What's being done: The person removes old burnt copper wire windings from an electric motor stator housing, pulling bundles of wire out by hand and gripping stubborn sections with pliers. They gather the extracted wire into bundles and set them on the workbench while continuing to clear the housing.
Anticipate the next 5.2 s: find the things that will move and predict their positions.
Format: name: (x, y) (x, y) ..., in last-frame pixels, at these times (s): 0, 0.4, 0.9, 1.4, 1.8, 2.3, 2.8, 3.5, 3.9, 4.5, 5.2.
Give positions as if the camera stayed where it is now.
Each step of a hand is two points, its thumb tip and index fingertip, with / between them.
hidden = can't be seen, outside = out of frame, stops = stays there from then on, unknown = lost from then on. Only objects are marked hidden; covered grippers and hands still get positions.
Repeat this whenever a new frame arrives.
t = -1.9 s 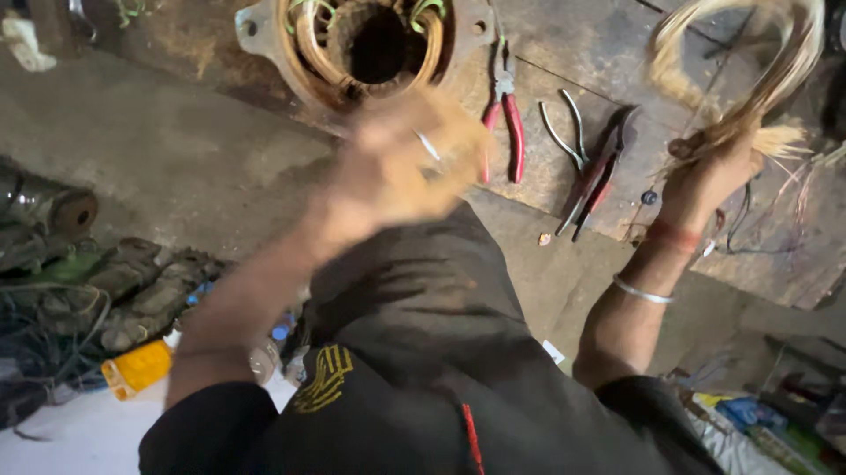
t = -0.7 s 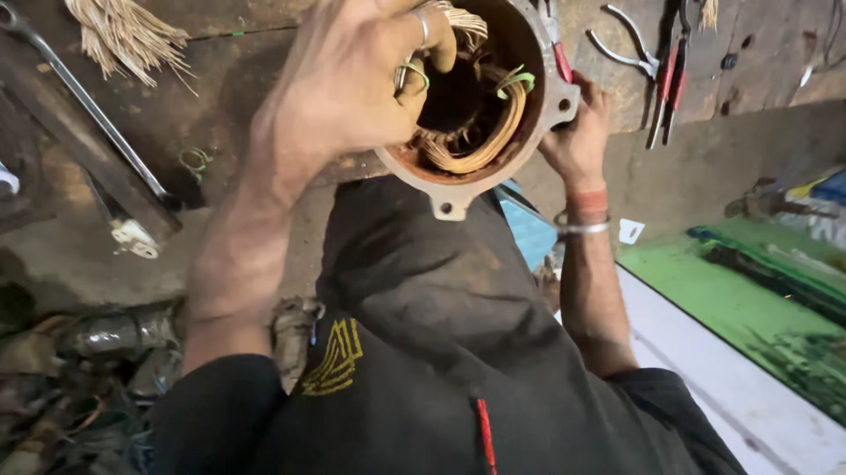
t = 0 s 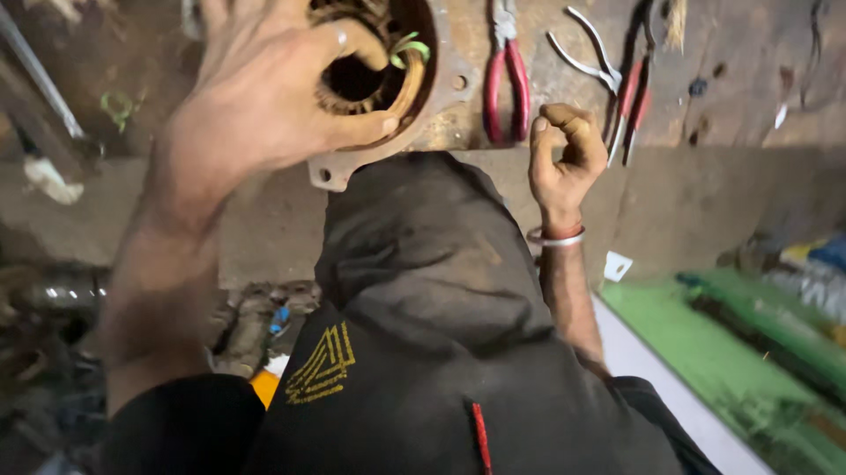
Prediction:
round metal motor stator housing: (357, 66) (337, 73) (335, 48) (336, 45) (339, 46) (341, 43) (323, 42) (324, 53) (321, 55) stops
looped copper wire bundle: (407, 90) (404, 106) (401, 123) (383, 108) (391, 113) (400, 105) (380, 61) (378, 53) (393, 22) (381, 53) (387, 54)
left hand: (391, 126)/(372, 62) (391, 135)/(372, 94) (393, 129)/(365, 110) (402, 124)/(364, 94) (391, 111)/(370, 66) (396, 101)/(372, 52) (374, 75)/outside (363, 57)/outside (382, 40)/outside (371, 45)/outside (414, 69)/(388, 17)
right hand: (542, 116)/(547, 111) (423, 109)/(404, 69) (437, 81)/(443, 53) (417, 90)/(415, 52) (431, 96)/(432, 66) (420, 55)/(409, 33) (401, 69)/outside (384, 37)/outside (382, 52)/outside (393, 59)/outside (497, 24)/(502, 36)

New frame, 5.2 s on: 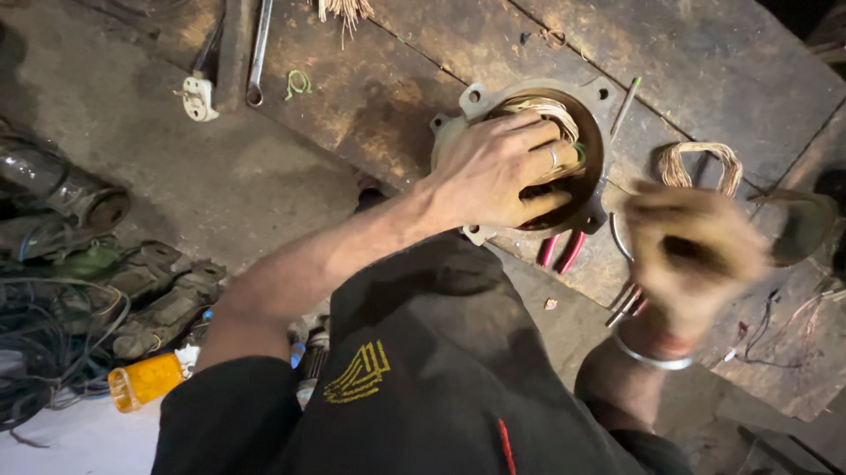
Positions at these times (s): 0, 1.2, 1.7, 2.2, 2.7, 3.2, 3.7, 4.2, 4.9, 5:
round metal motor stator housing: (526, 158) (528, 157) (530, 156) (528, 154) (527, 158) (534, 152) (532, 156) (536, 157) (549, 160) (550, 160)
red-handled combination pliers: (566, 245) (606, 235) (610, 271) (601, 239) (583, 253) (555, 270) (549, 260) (584, 249) (629, 284) (630, 274)
looped copper wire bundle: (555, 178) (561, 169) (555, 173) (551, 180) (550, 185) (552, 224) (543, 214) (540, 167) (561, 186) (564, 179)
left hand: (564, 196)/(569, 159) (565, 176)/(555, 152) (554, 182)/(533, 169) (537, 195)/(526, 182) (537, 207)/(526, 192) (546, 232)/(554, 208) (522, 237)/(527, 217) (538, 186)/(512, 176) (592, 170)/(588, 163) (585, 169)/(592, 160)
right hand: (646, 206)/(651, 215) (562, 268)/(576, 240) (614, 375)/(585, 278) (641, 337)/(567, 267) (592, 340)/(564, 323) (537, 294)/(538, 281) (526, 288)/(519, 261) (557, 352)/(539, 294) (625, 356)/(564, 262) (617, 345)/(552, 255)

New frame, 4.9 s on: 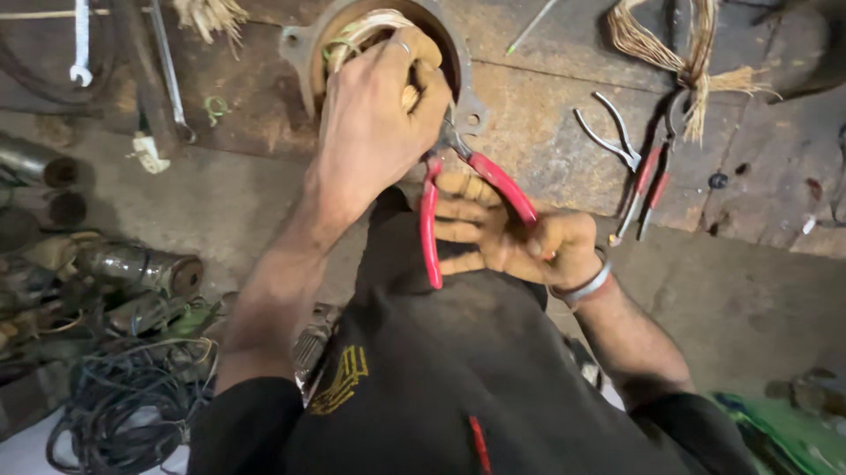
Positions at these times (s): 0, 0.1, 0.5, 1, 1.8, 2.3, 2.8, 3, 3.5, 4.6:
red-handled combination pliers: (456, 165) (458, 157) (452, 158) (484, 156) (475, 174) (451, 163) (443, 149) (444, 150) (456, 160) (484, 220)
looped copper wire bundle: (412, 95) (412, 86) (412, 48) (419, 110) (418, 123) (384, 90) (384, 89) (383, 93) (386, 139) (455, 76)
left hand: (435, 64)/(428, 58) (427, 66)/(430, 52) (441, 65)/(421, 35) (439, 107)/(413, 90) (412, 129)/(380, 128) (393, 96)/(363, 110) (393, 94)/(360, 116) (385, 107)/(350, 126) (359, 170)/(332, 154) (403, 122)/(417, 81)
right hand: (548, 253)/(456, 174) (537, 244)/(443, 172) (509, 258)/(449, 191) (488, 209)/(469, 215) (474, 225)/(472, 189) (481, 269)/(428, 235) (469, 261)/(439, 229) (463, 261)/(445, 234) (461, 234)/(449, 230) (482, 311)/(477, 241)

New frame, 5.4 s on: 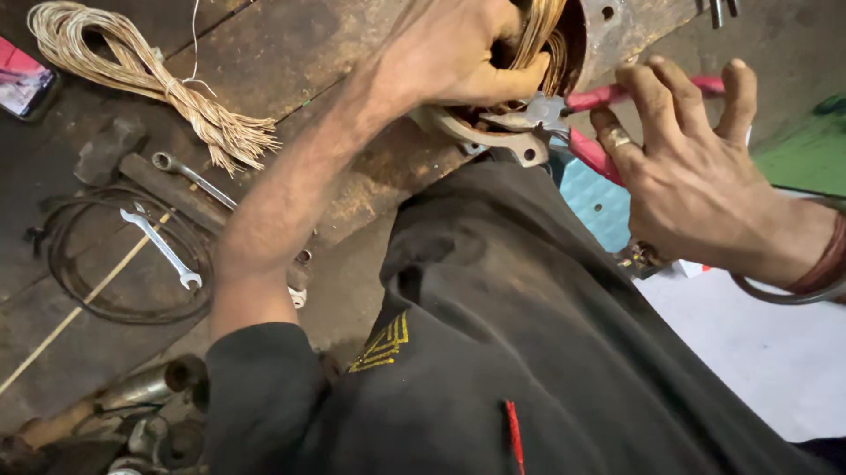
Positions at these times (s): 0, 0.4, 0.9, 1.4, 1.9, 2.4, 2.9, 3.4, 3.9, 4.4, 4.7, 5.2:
round metal motor stator housing: (509, 55) (518, 53) (531, 52) (515, 54) (500, 61) (511, 41) (509, 45) (517, 33) (499, 25) (486, 55) stops
red-handled combination pliers: (575, 116) (577, 130) (610, 131) (605, 144) (577, 122) (607, 115) (601, 111) (604, 95) (583, 115) (619, 42) outside (608, 6)
looped copper wire bundle: (535, 33) (568, 15) outside outside outside outside outside outside outside outside outside outside
left hand: (538, 69)/(506, 57) (545, 70)/(536, 49) (584, 57)/(580, 14) (598, 124)/(556, 64) (571, 27)/(563, 20) (582, 32)/(571, 26) (608, 32)/(601, 23) (589, 8)/(584, 4) outside outside outside outside
right hand: (651, 186)/(615, 128) (650, 223)/(649, 192) (656, 190)/(646, 182) (623, 188)/(590, 150) (646, 208)/(633, 172) (678, 188)/(649, 185) (613, 174)/(584, 160) (677, 169)/(639, 150) (574, 154)/(549, 135) (625, 80)/(612, 36) outside outside

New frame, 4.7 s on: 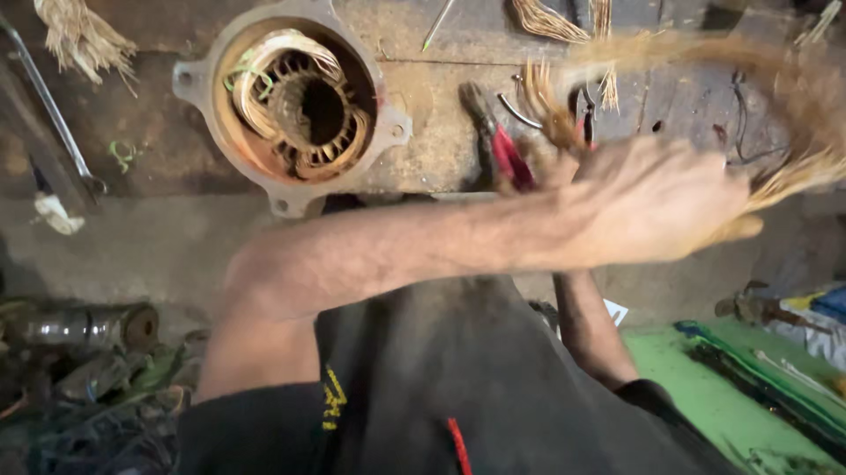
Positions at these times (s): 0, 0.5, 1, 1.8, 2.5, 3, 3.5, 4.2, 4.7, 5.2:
round metal motor stator housing: (293, 100) (293, 100) (293, 100) (293, 100) (293, 100) (293, 100) (293, 100) (293, 100) (293, 100) (317, 93)
red-handled combination pliers: (502, 142) (441, 156) stops
looped copper wire bundle: (753, 106) (722, 144) (694, 75) (671, 177) (695, 260) (652, 152) (691, 238) (635, 158) (641, 137) (585, 2)
left hand: (749, 226)/(693, 198) (679, 208)/(707, 173) (635, 127)/(614, 101) (640, 213)/(608, 148) (656, 301)/(661, 274) (599, 210)/(611, 106) (561, 274)/(603, 254) (538, 135)/(559, 98) (519, 214)/(514, 134) (406, 193)/(361, 142)
right hand: (536, 175)/(541, 133) (727, 176)/(705, 139) (674, 189)/(636, 169) (662, 232)/(580, 270) (682, 192)/(626, 183) (682, 171)/(663, 196) (768, 190)/(758, 178) (738, 131)/(721, 161) (831, 106)/(816, 129) (684, 16)/(719, 11)

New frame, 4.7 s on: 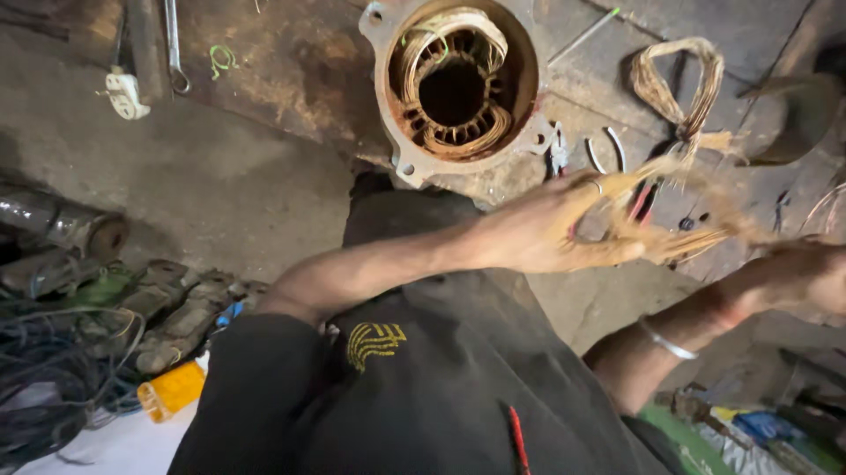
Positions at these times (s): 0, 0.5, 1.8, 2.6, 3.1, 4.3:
looped copper wire bundle: (701, 222) (704, 88) stops
left hand: (624, 253)/(635, 180) (507, 198)/(477, 136) (488, 189)/(458, 145) (500, 185)/(444, 144) (463, 163)/(450, 132) (455, 154)/(465, 62)
right hand: outside (797, 131)/(830, 139) (482, 160)/(471, 93) (474, 143)/(459, 76) (464, 145)/(441, 68) (484, 121)/(453, 40)

